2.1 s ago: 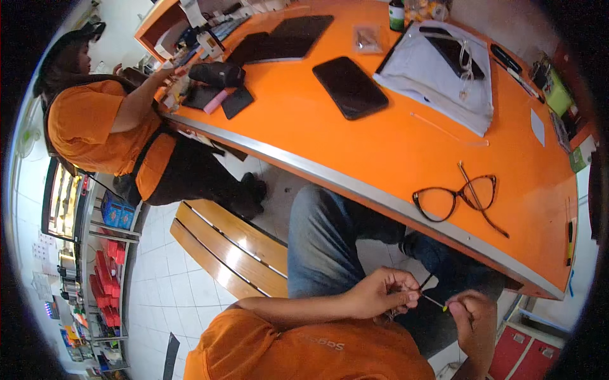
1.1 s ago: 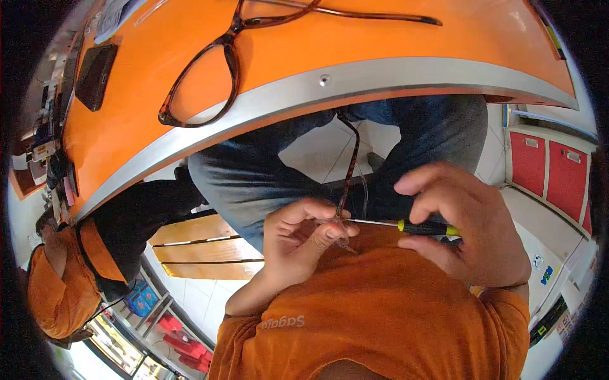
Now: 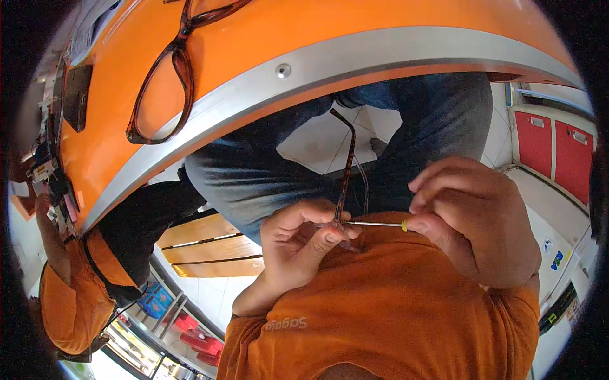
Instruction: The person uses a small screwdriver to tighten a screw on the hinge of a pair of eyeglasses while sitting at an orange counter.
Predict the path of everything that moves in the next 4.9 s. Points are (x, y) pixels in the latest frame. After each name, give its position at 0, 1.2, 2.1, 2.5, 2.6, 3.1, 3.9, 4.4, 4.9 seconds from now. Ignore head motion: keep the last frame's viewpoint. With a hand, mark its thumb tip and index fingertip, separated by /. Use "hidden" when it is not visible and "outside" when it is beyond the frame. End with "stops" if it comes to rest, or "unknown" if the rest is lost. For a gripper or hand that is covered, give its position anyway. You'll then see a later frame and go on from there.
clear eyeglasses with one tortoiseshell arm: (343, 218) (298, 211) (320, 210) (339, 215) (335, 215) (334, 220) (329, 221) stops
small black and yellow screwdriver: (403, 226) hidden (366, 217) (385, 225) (378, 220) (392, 238) (375, 225) (371, 227) (376, 227)
left hand: (336, 234)/(336, 219) (273, 203)/(301, 204) (298, 210)/(316, 206) (316, 220)/(323, 216) (317, 219)/(324, 214) (312, 220)/(325, 213) (306, 222)/(320, 215) stops

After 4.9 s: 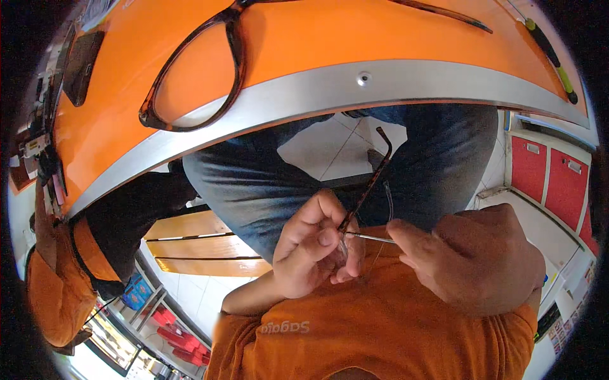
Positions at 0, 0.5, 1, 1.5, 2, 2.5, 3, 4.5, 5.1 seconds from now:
clear eyeglasses with one tortoiseshell arm: (345, 233) (346, 233) (352, 233) (353, 232) (354, 230) (355, 229) (357, 230) (358, 240) (364, 234)
small black and yellow screwdriver: (391, 241) (398, 248) (412, 246) (413, 245) (414, 243) (412, 244) (415, 242) (420, 255) (424, 253)
left hand: (325, 229)/(337, 227) (329, 229)/(336, 229) (337, 229)/(344, 230) (339, 227)/(345, 228) (341, 225)/(347, 227) (341, 224)/(347, 226) (346, 224)/(349, 227) (341, 241)/(349, 240) (357, 252)/(353, 241)
right hand: (421, 256)/(408, 238) (428, 256)/(426, 240) (425, 269)/(437, 242) (422, 268)/(438, 236) (422, 272)/(438, 235) (423, 272)/(441, 243) (424, 270)/(446, 243) (440, 261)/(448, 246) (431, 279)/(447, 246)

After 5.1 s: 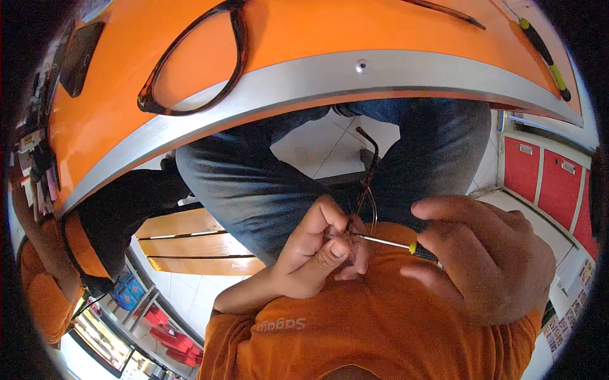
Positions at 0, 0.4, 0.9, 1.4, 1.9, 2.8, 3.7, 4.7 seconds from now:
small black and yellow screwdriver: (415, 249) (412, 244) (411, 248) (421, 245) (420, 248) (415, 246) (420, 245) (415, 212)
left hand: (344, 248)/(340, 237) (340, 244)/(336, 236) (340, 245)/(338, 239) (356, 260)/(343, 249) (355, 258)/(341, 247) (352, 254)/(340, 241) (359, 254)/(344, 243) (367, 255)/(353, 242)
right hand: (423, 277)/(439, 241) (421, 271)/(436, 237) (417, 276)/(436, 240) (421, 271)/(442, 240) (416, 266)/(437, 242) (419, 270)/(434, 242) (426, 269)/(435, 236) (398, 239)/(402, 203)

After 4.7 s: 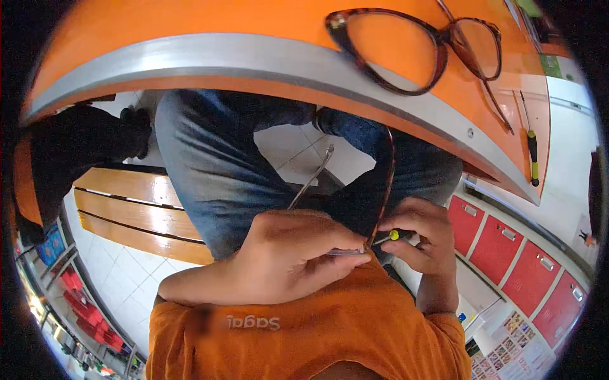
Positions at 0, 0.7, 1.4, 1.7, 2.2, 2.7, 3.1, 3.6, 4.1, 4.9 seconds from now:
clear eyeglasses with one tortoiseshell arm: (357, 247) (344, 246) (332, 237) (336, 237) (337, 240) (341, 239) (344, 241) stops
small black and yellow screwdriver: (395, 235) (387, 247) (392, 247) (401, 249) (402, 247) (406, 248) (404, 252) (402, 252) (403, 250) (396, 247)
left hand: (362, 263)/(355, 249) (343, 264)/(341, 251) (309, 220)/(329, 224) (315, 219)/(340, 230) (322, 217)/(344, 229) (328, 220)/(345, 229) (335, 224)/(338, 233) (336, 223)/(346, 237) (342, 226)/(345, 238) (342, 225)/(344, 236)
right hand: (377, 255)/(384, 225) (380, 263)/(386, 239) (405, 267)/(419, 239) (415, 270)/(428, 239) (427, 265)/(429, 246) (424, 265)/(426, 247) (428, 263)/(427, 253) (411, 281)/(430, 255) (424, 257)/(430, 230) (410, 279)/(431, 261)

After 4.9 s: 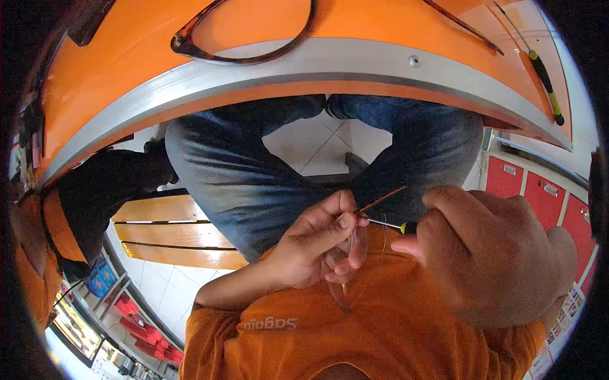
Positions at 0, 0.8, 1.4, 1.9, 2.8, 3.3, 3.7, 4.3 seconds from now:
clear eyeglasses with one tortoiseshell arm: (355, 233) (355, 232) (286, 232) (291, 285) (311, 301) (306, 295) (340, 247) (339, 247)
small black and yellow screwdriver: (406, 228) (408, 223) (486, 155) (581, 199) (588, 235) (588, 218) (424, 242) (356, 231)
left hand: (348, 212)/(355, 223) (345, 207)/(355, 220) (290, 165)/(305, 205) (279, 186)/(330, 236) (303, 194)/(356, 252) (304, 193)/(349, 241) (340, 246)/(340, 221) (322, 264)/(337, 230)
right hand: (428, 262)/(448, 240) (424, 255)/(453, 235) (397, 215)/(460, 168) (489, 157)/(538, 179) (515, 185)/(550, 204) (552, 212)/(555, 198) (404, 256)/(401, 214) (369, 239)/(366, 232)

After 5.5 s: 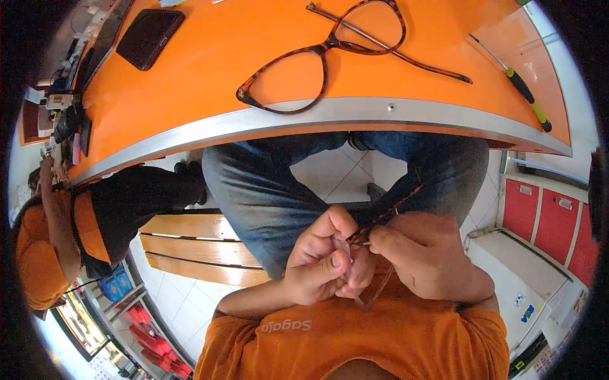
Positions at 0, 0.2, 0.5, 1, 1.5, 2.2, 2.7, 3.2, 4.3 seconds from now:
clear eyeglasses with one tortoiseshell arm: (352, 252) (352, 253) (354, 251) (347, 243) (347, 243) (347, 243) (346, 245) (339, 240) (338, 239)
small black and yellow screwdriver: (366, 244) (367, 246) (371, 243) (370, 244) (367, 246) (367, 246) (400, 247) (384, 243) (383, 245)
left hand: (335, 255)/(349, 243) (336, 255)/(350, 245) (345, 252)/(358, 235) (337, 254)/(346, 224) (342, 261)/(339, 230) (343, 261)/(339, 233) (350, 259)/(334, 238) (338, 254)/(322, 233) (338, 254)/(322, 231)
right hand: (383, 259)/(377, 243) (386, 264)/(379, 242) (392, 260)/(385, 238) (395, 262)/(377, 233) (389, 267)/(370, 236) (390, 264)/(371, 236) (399, 254)/(381, 232) (407, 263)/(395, 244) (409, 262)/(395, 242)

